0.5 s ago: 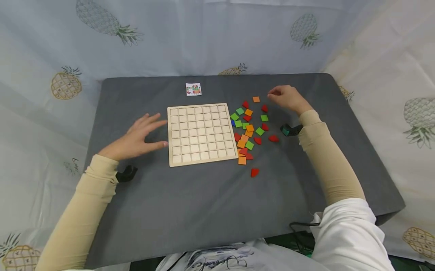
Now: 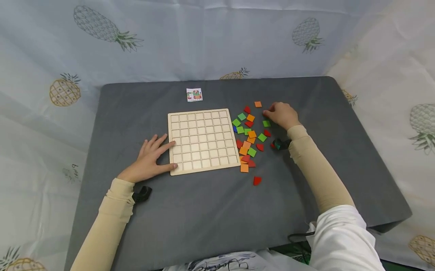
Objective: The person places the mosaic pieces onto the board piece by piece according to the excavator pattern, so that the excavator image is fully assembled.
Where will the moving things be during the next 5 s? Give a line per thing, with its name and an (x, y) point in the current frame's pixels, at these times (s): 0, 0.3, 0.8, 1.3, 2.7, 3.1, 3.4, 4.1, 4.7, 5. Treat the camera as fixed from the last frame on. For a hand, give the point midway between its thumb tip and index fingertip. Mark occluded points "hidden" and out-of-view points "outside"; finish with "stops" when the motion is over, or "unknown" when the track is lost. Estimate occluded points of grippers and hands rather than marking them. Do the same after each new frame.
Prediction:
red quarter-circle tile: (266, 114) (266, 114) (249, 103) (222, 113) (216, 121) stops
orange square tile: (258, 104) (258, 104) (258, 104) (258, 104) (258, 104) (258, 104) (258, 104) (257, 103) (222, 105) (210, 116)
right hand: (268, 111) (268, 112) (251, 102) (224, 110) (222, 110) (247, 97) (257, 97) (256, 103) (222, 106) (209, 118)

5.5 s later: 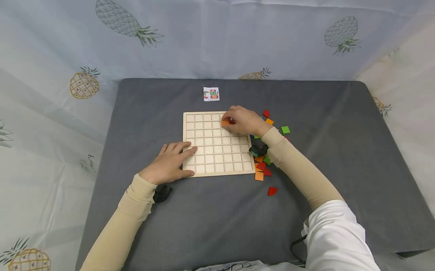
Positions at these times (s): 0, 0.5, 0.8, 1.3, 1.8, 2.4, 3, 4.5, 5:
red quarter-circle tile: (266, 114) (266, 114) (266, 114) (266, 114) (265, 113) (239, 105) (216, 120) (216, 125) (216, 125)
right hand: (223, 124) (223, 123) (237, 106) (266, 104) (265, 111) (238, 106) (213, 123) (241, 110) (260, 113)

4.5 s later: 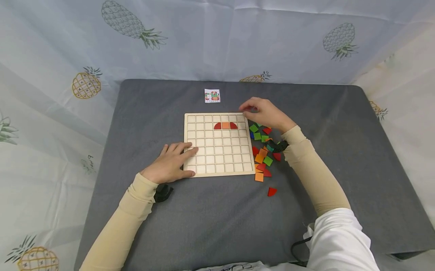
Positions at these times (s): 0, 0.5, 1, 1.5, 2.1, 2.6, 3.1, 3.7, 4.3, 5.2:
green square tile: (254, 128) (254, 128) (254, 128) (254, 128) (254, 128) (253, 128) (244, 121) (236, 133) stops
right hand: (242, 112) (260, 115) (261, 120) (262, 120) (261, 119) (253, 128) (245, 120) (234, 130) (232, 130) (260, 126)

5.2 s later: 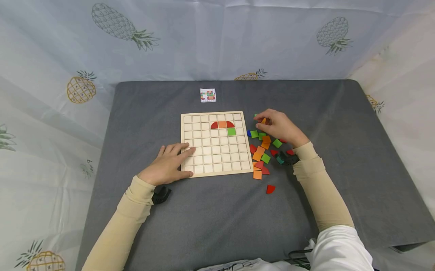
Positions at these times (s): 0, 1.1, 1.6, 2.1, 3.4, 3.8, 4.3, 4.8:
green square tile: (254, 134) (245, 128) (232, 138) stops
green square tile: (282, 128) (282, 128) (282, 128) (282, 128) hidden (281, 128) (283, 123) (255, 111)
right hand: (256, 124) (244, 129) (231, 140) (230, 140) (275, 121) (283, 124) (286, 123) (260, 111)

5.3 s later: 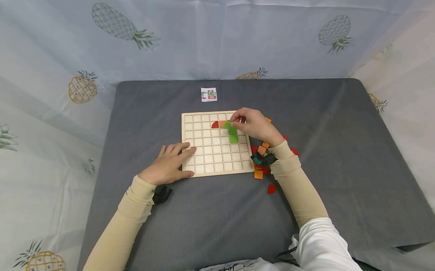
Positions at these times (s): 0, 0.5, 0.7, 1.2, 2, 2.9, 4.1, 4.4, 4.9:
green square tile: (228, 125) (226, 140) stops
green square tile: (262, 136) (262, 136) (262, 136) (261, 134) (259, 133) (253, 124) (216, 139) stops
right hand: (231, 124) (227, 138) (225, 138) (238, 130) (259, 132) (251, 126) (215, 140) (213, 142) (228, 129)

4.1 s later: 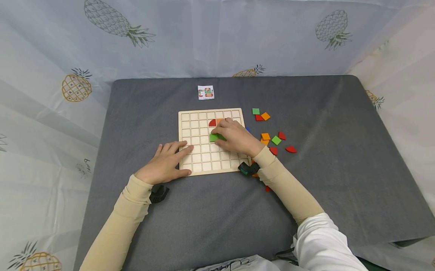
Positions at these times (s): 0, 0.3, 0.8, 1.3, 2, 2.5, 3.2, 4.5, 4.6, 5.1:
green square tile: (276, 140) (276, 140) (276, 140) (276, 140) (276, 140) (276, 139) (268, 128) (213, 127) (213, 129) (212, 131)
right hand: (213, 138) (210, 140) (225, 127) (260, 128) (275, 132) (277, 139) (271, 127) (213, 124) (211, 126) (210, 128)

